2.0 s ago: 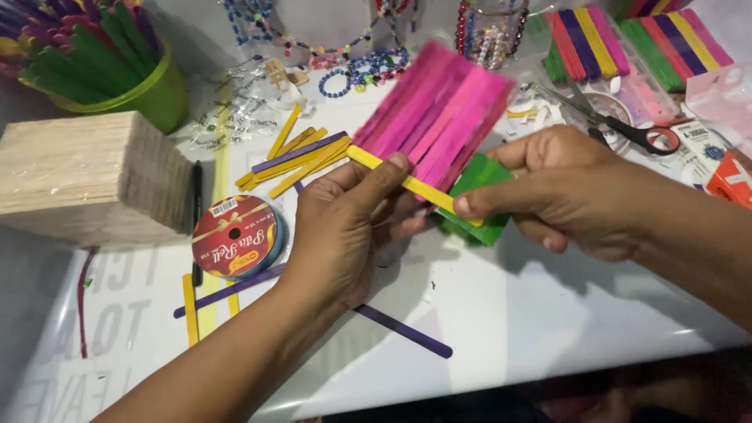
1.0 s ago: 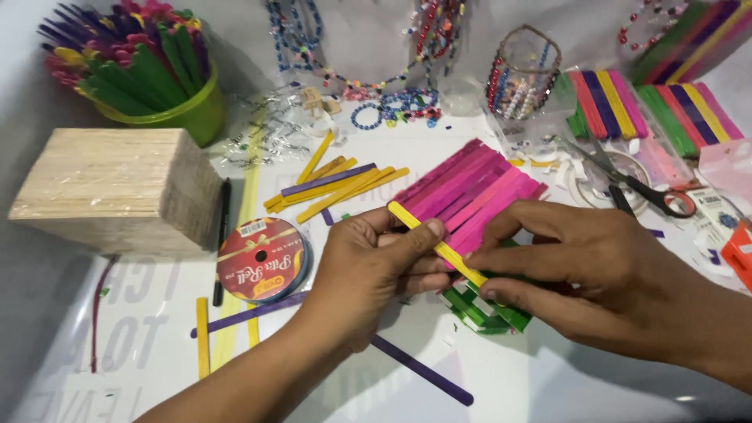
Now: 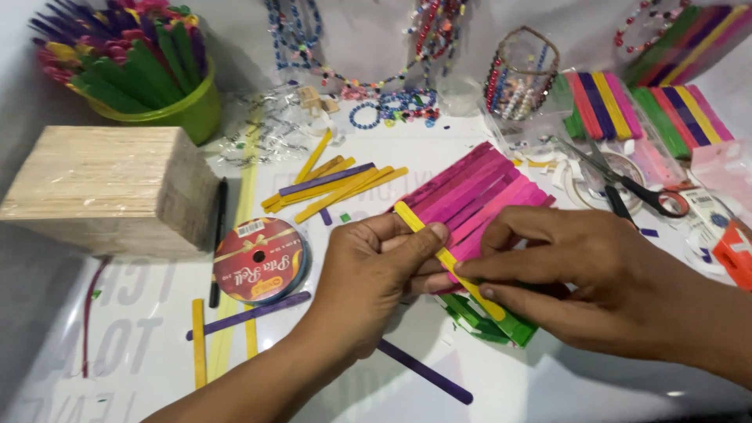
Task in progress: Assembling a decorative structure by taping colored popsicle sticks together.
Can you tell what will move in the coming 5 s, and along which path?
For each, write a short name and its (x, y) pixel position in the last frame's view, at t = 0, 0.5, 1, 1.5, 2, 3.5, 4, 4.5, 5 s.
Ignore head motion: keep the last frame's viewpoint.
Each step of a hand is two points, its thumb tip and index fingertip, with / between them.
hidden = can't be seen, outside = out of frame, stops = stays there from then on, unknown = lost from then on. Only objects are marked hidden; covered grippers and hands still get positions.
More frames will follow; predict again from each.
pink and green popsicle stick structure: (476, 217) (484, 223) (482, 228) (512, 249) (539, 234) (519, 234) (519, 238) (524, 244) (526, 244)
yellow popsicle stick: (449, 261) (452, 258) (460, 257) (474, 259) stops
left hand: (443, 229)/(452, 230) (468, 274)/(467, 229) (477, 305)/(457, 225) (478, 308)/(497, 250) (478, 310)/(489, 251) (471, 297)/(465, 206) (471, 295)/(464, 208) (477, 302)/(469, 212) (472, 299)/(468, 213)
right hand: (489, 287)/(452, 272) (482, 289)/(467, 278) (483, 288)/(455, 268) (491, 301)/(483, 288) (505, 317)/(496, 289) (480, 312)/(486, 268) (483, 314)/(490, 265) (485, 310)/(485, 272) (492, 313)/(487, 269)

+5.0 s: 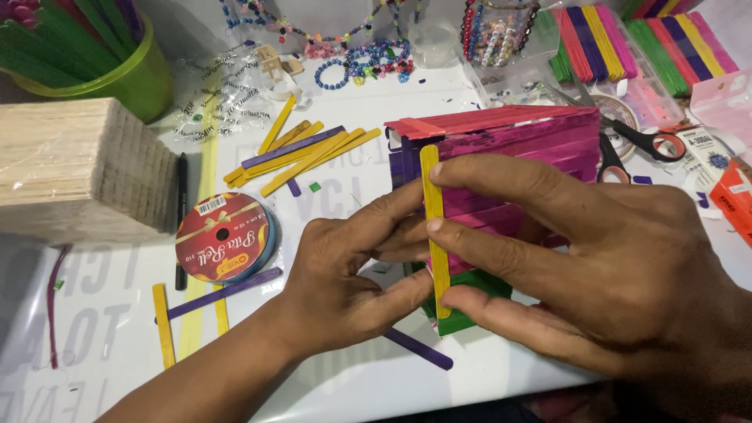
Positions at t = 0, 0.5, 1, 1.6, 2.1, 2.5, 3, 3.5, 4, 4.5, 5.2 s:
pink and green popsicle stick structure: (491, 206) (495, 208) (489, 204) (486, 202) (483, 203) (480, 198) (473, 192) (476, 191) (467, 226) (467, 229) (489, 216)
yellow popsicle stick: (436, 231) (438, 233) (432, 229) (432, 231) (431, 230) (430, 227) (429, 222) (430, 218) (430, 224) (437, 217) (612, 75)
left hand: (436, 270)/(425, 175) (439, 272)/(432, 177) (436, 272)/(422, 170) (438, 267)/(420, 175) (430, 260)/(419, 175) (432, 266)/(415, 167) (432, 265)/(415, 161) (434, 265)/(421, 158) (441, 262)/(438, 176) (430, 270)/(433, 190) (428, 267)/(424, 174)
right hand: (456, 285)/(446, 237) (455, 283)/(448, 241) (452, 286)/(430, 232) (457, 287)/(442, 238) (454, 279)/(444, 236) (451, 292)/(431, 228) (444, 282)/(431, 229) (443, 267)/(430, 225) (439, 267)/(394, 187) (455, 227)/(424, 243) (623, 86)/(637, 71)

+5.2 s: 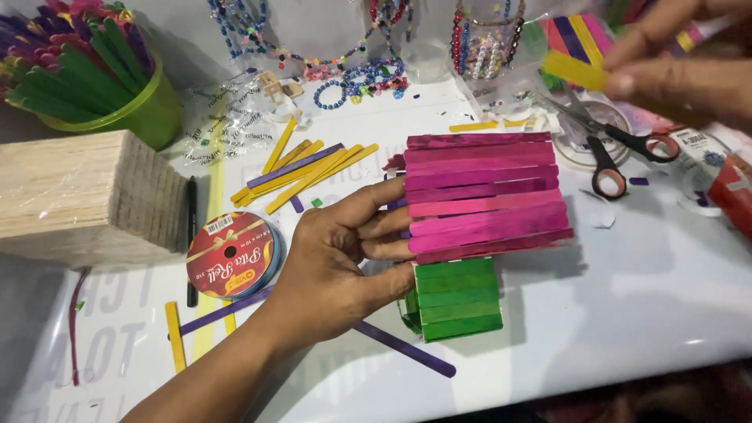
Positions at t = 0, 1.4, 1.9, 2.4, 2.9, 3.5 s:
pink and green popsicle stick structure: (479, 217) (476, 175) (457, 159) (458, 144) stops
yellow popsicle stick: (593, 78) (595, 218) stops
pink plastic packet: (724, 99) (724, 99) (724, 99) (724, 99) (724, 99) (748, 134)
left hand: (423, 268)/(415, 180) (406, 225)/(394, 189) (397, 235)/(396, 201) (391, 218)/(387, 180) (290, 171)/(288, 138) (249, 163)/(251, 150)
right hand: (602, 88)/(615, 73) (534, 158)/(553, 147) (469, 151)/(452, 137) (560, 121)/(530, 101) (687, 139)/(665, 136) (690, 112)/(700, 107)

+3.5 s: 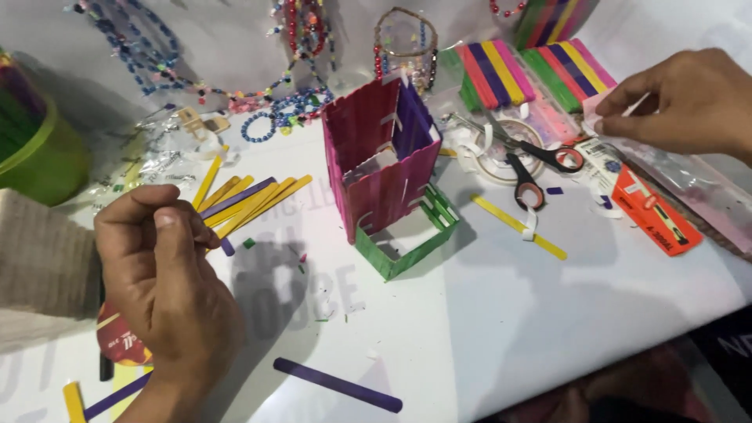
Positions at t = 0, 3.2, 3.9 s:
pink plastic packet: (640, 147) (660, 111) (660, 111)
left hand: (166, 215)/(168, 200) (245, 298)/(256, 256) (304, 187)/(306, 167)
right hand: (596, 126)/(604, 121) (634, 104)/(624, 88) (530, 126)/(544, 134)

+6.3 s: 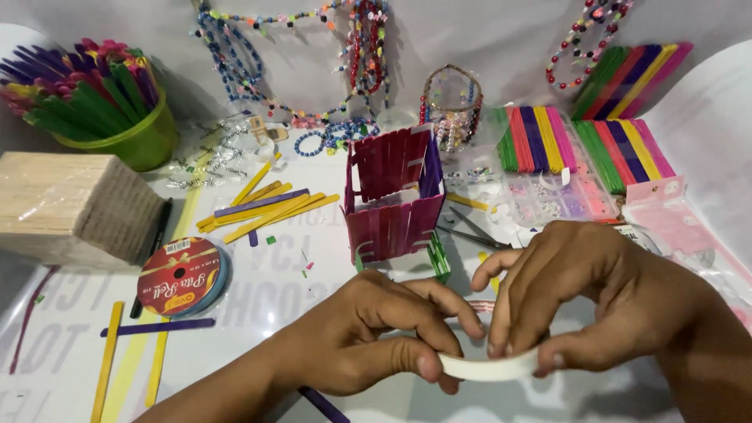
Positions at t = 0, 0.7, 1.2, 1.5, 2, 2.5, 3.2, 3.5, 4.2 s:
white tape roll: (488, 347) (490, 356) (475, 345) (478, 364) (453, 336) (462, 328) (465, 336) (467, 332) (461, 347)
left hand: (442, 366)/(459, 369) (442, 374)/(456, 376) (438, 386)/(448, 381) (447, 408)/(457, 389) (450, 374)/(459, 368) (435, 348)/(428, 364) (447, 358)/(454, 348) (437, 356)/(448, 351) (455, 395)/(469, 382)
right hand: (541, 372)/(516, 359) (521, 393)/(513, 377) (529, 365)/(508, 354) (522, 392)/(509, 371) (482, 356)/(482, 355) (494, 349)/(486, 341) (472, 354)/(464, 339) (518, 340)/(493, 327) (502, 370)/(491, 355)

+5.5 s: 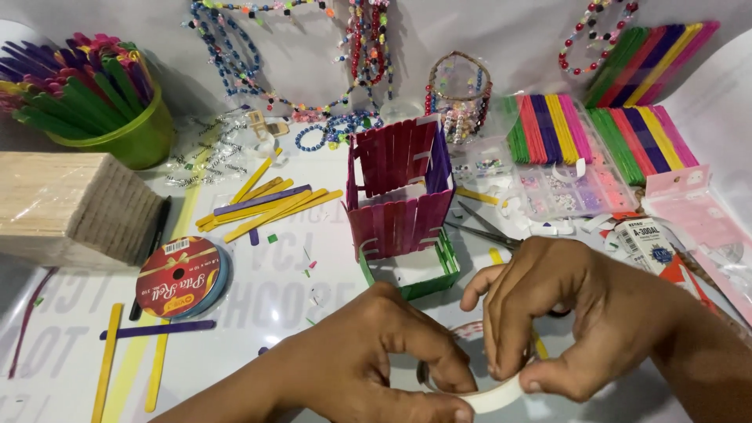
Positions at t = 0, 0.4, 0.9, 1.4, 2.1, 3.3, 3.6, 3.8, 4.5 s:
white tape roll: (472, 369) (482, 358) (492, 350) (495, 342) (433, 320) (426, 303) (426, 301) (452, 314) (448, 335)
left hand: (468, 416)/(473, 403) (480, 410)/(481, 397) (482, 407)/(469, 394) (484, 386)/(495, 374) (488, 372)/(481, 339) unknown
right hand: (515, 390)/(513, 374) (485, 387)/(496, 378) (461, 390)/(500, 372) (509, 348)/(496, 333) (483, 390)/(450, 310) (499, 296)/(499, 306) (542, 327)/(486, 317) (577, 325)/(525, 317) (522, 372)/(538, 337)

